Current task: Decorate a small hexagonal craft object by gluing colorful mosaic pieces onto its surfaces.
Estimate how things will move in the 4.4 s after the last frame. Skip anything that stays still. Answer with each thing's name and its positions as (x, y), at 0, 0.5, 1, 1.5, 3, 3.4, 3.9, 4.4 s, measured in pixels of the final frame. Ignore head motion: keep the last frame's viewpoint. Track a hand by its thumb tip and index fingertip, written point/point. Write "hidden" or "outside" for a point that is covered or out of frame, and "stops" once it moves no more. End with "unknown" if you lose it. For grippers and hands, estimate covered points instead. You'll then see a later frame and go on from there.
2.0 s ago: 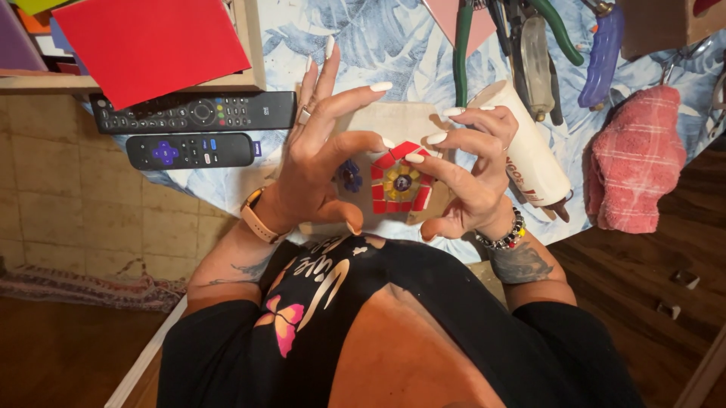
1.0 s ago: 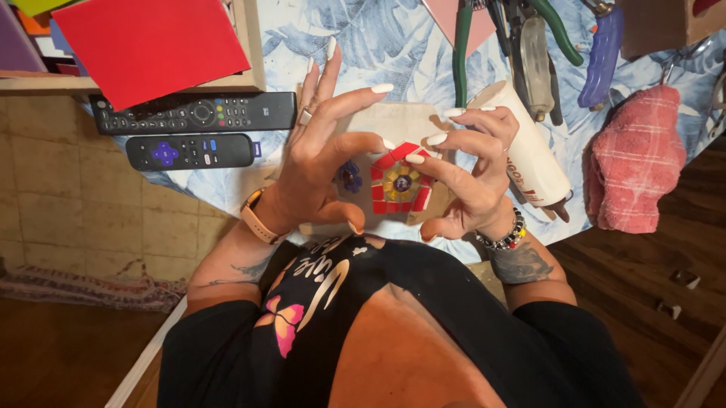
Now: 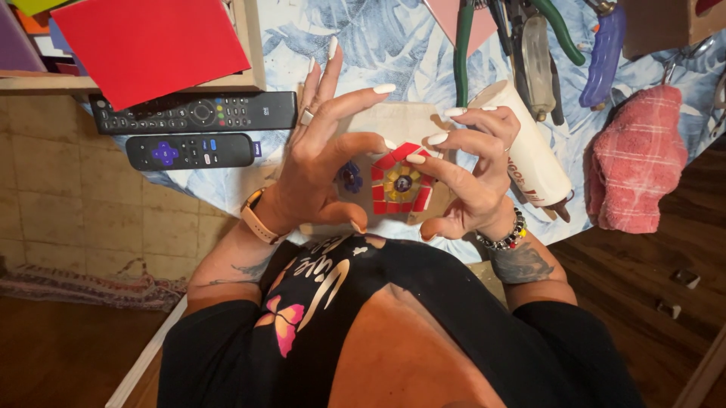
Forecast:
left hand: (369, 232)/(389, 148) (370, 232)/(389, 147) (370, 228)/(389, 146) (371, 226)/(394, 144) (371, 228)/(383, 143) (365, 225)/(378, 140) (346, 214)/(361, 133) (341, 220)/(362, 141)
right hand: (427, 242)/(409, 158) (426, 241)/(408, 158) (424, 241)/(410, 158) (425, 240)/(411, 157) (443, 214)/(432, 139) (446, 212)/(436, 139) (471, 182)/(451, 124) (437, 217)/(433, 149)

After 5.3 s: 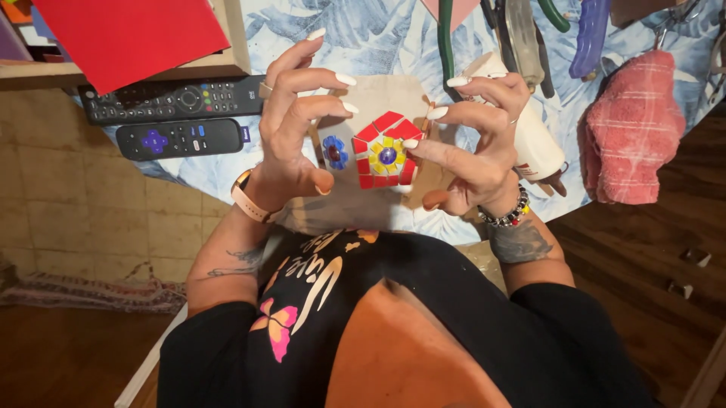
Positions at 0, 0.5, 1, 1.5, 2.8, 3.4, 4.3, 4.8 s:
white glue bottle with brown nozzle: (530, 127) (530, 127) (530, 127) (530, 127) (530, 127) (530, 127) (530, 127) (516, 89)
small red mosaic tile: (406, 130) (406, 130) (406, 130) (406, 130) (406, 130) (429, 120) (420, 223) (393, 223)
left hand: (337, 190)/(352, 114) (337, 190)/(351, 114) (340, 183)/(350, 104) (349, 182)/(357, 106) (342, 185)/(363, 114) (357, 185)/(375, 110) (421, 246)/(414, 221) (389, 241)/(386, 226)
right hand: (424, 203)/(405, 143) (464, 173)/(426, 128) (450, 198)/(425, 108) (440, 202)/(420, 114) (428, 137)/(429, 113) (428, 137)/(436, 124) (425, 247)/(430, 264) (532, 117)/(564, 91)

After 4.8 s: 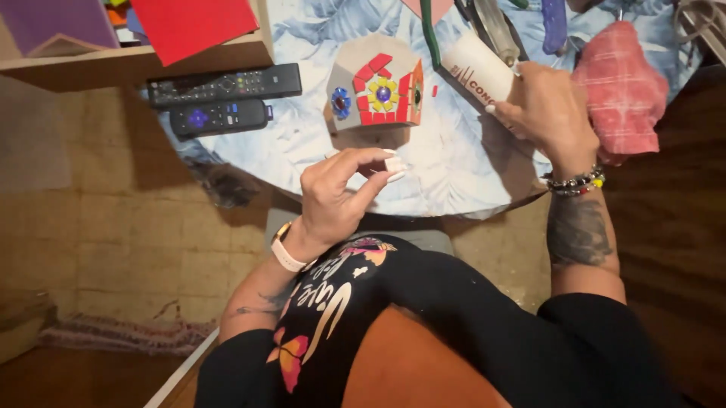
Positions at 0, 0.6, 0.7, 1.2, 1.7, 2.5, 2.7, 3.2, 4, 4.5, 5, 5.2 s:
white glue bottle with brown nozzle: (488, 79) (602, 88) (595, 108) (589, 138) (587, 137) (583, 144) (581, 138) (501, 74) (503, 85) stops
small red mosaic tile: (394, 164) (399, 155) (403, 156) (405, 158) (407, 159) (406, 163) (406, 164) (414, 170) (424, 162) (410, 72) (407, 66) (405, 58)
left hand: (391, 172)/(386, 152) (395, 161)/(390, 148) (397, 159)/(390, 146) (403, 161)/(397, 150) (408, 163)/(403, 151) (404, 166)/(397, 156) (402, 167)/(397, 158) (397, 163)/(410, 174) (407, 160)/(418, 169) (322, 36)/(368, 27) (370, 129)/(380, 47) (385, 137)/(401, 58)
right hand: (506, 102)/(528, 78) (604, 120)/(677, 65) (603, 143)/(678, 86) (580, 163)/(672, 116) (595, 145)/(688, 90) (590, 154)/(647, 133) (545, 114)/(629, 105) (508, 101)/(530, 55) (430, 154)/(436, 148) (416, 85)/(424, 62) (405, 73)/(417, 52) (398, 67)/(413, 48)

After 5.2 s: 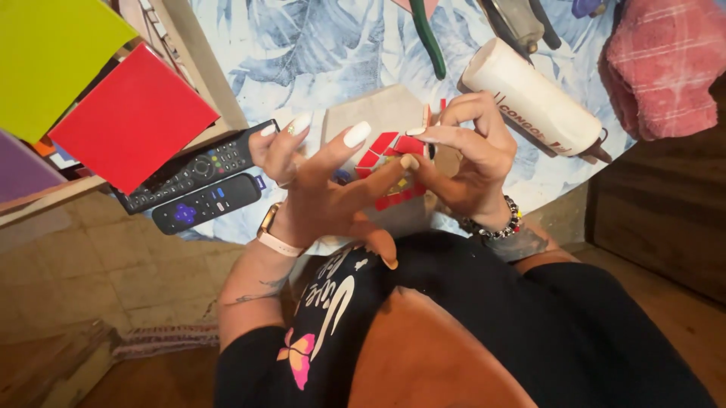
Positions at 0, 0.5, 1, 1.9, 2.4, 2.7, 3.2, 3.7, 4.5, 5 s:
left hand: (407, 266)/(405, 161) (415, 254)/(405, 147) (409, 264)/(402, 166) (419, 251)/(407, 155) (420, 253)/(407, 156) (420, 254)/(406, 160) (418, 253)/(404, 159) (417, 253)/(404, 158) (409, 262)/(403, 168) (382, 273)/(373, 165)
right hand: (404, 156)/(417, 136) (410, 153)/(417, 125) (436, 147)/(423, 139) (429, 146)/(415, 133) (426, 145)/(413, 135) (425, 147)/(411, 134) (421, 148)/(408, 135) (420, 149)/(406, 136) (441, 148)/(424, 128) (418, 149)/(409, 147)

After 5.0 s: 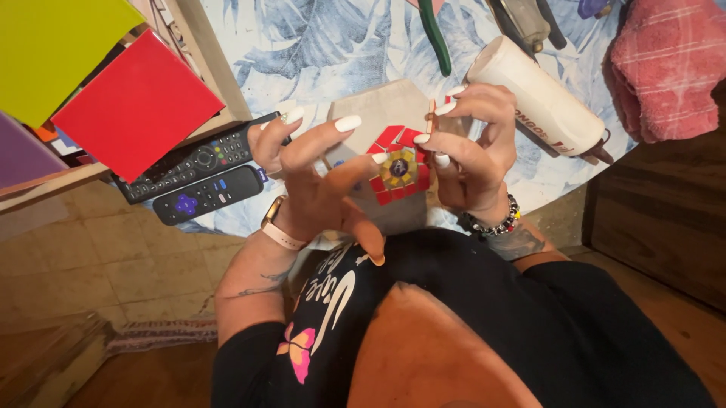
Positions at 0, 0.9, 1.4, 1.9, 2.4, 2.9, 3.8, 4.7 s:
left hand: (387, 267)/(380, 159) (385, 270)/(381, 156) (388, 274)/(381, 160) (386, 272)/(379, 162) (369, 255)/(363, 153) (351, 263)/(362, 163) (360, 255)/(357, 160) (359, 244)/(358, 152)
right hand: (426, 144)/(417, 141) (430, 158)/(412, 155) (429, 153)/(410, 154) (463, 139)/(449, 122) (450, 143)/(443, 136) (444, 168)/(442, 153) (422, 154)/(432, 151) (420, 155)/(433, 152)

